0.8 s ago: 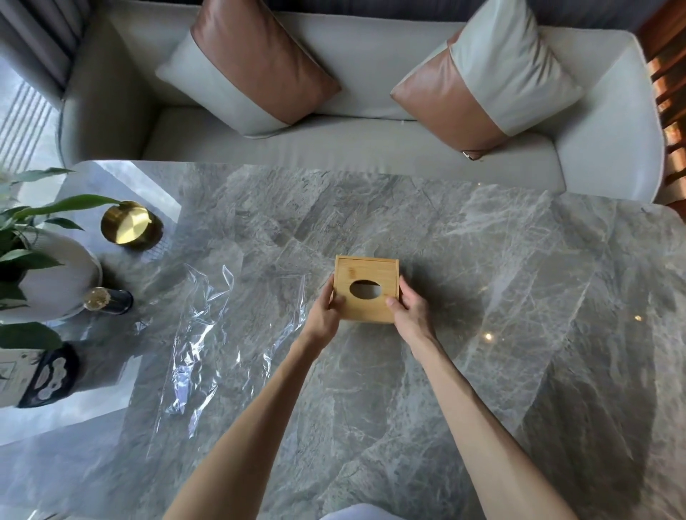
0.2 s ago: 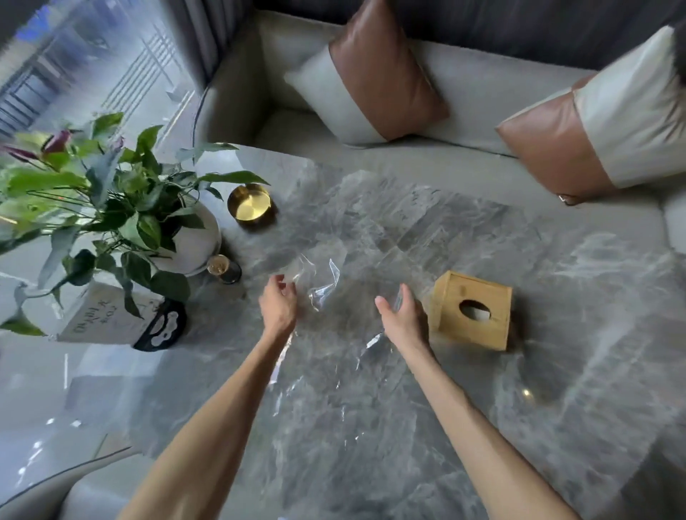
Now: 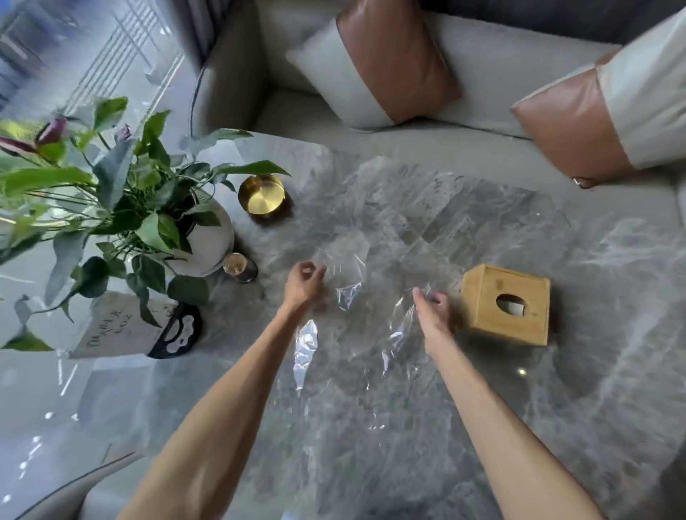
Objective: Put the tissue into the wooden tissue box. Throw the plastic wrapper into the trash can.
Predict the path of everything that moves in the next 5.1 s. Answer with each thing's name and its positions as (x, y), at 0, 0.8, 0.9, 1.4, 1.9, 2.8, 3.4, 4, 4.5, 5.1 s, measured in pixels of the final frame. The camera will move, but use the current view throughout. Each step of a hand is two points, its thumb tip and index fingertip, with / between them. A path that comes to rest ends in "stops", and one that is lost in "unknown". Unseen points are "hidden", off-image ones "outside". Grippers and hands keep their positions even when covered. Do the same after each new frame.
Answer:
clear plastic wrapper: (356, 327) (395, 399) (434, 492) hidden hidden hidden hidden hidden hidden outside
left hand: (323, 267)/(316, 269) (264, 309)/(268, 308) (237, 339)/(245, 333) unknown
right hand: (415, 288)/(425, 296) (543, 366)/(508, 336) (642, 391)/(579, 358) unknown

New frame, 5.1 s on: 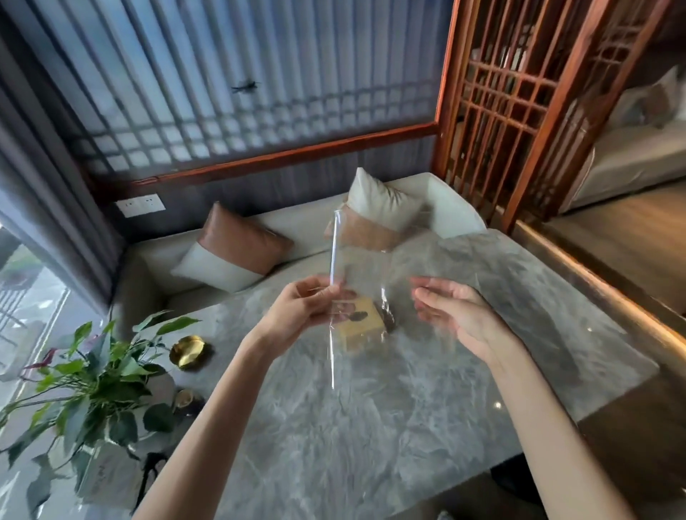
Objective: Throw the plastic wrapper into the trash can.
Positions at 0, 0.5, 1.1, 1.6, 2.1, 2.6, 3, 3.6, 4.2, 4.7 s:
clear plastic wrapper: (388, 306) (588, 375) outside outside outside (539, 488) (540, 467) (533, 461) (526, 456) (526, 456)
left hand: (339, 287)/(346, 288) (516, 313)/(531, 307) (661, 410)/(664, 390) (617, 519)/(603, 502) (560, 500)/(567, 494) (521, 463)/(531, 473) (527, 459)/(524, 450) (525, 452)/(528, 443) (520, 451)/(515, 432) (520, 445)/(519, 447)
right hand: (419, 297)/(411, 286) (649, 352)/(638, 338) outside outside outside (567, 495)/(554, 490) (557, 468)/(570, 461) (547, 477)/(550, 474) (535, 475)/(544, 467) (550, 477)/(547, 474)

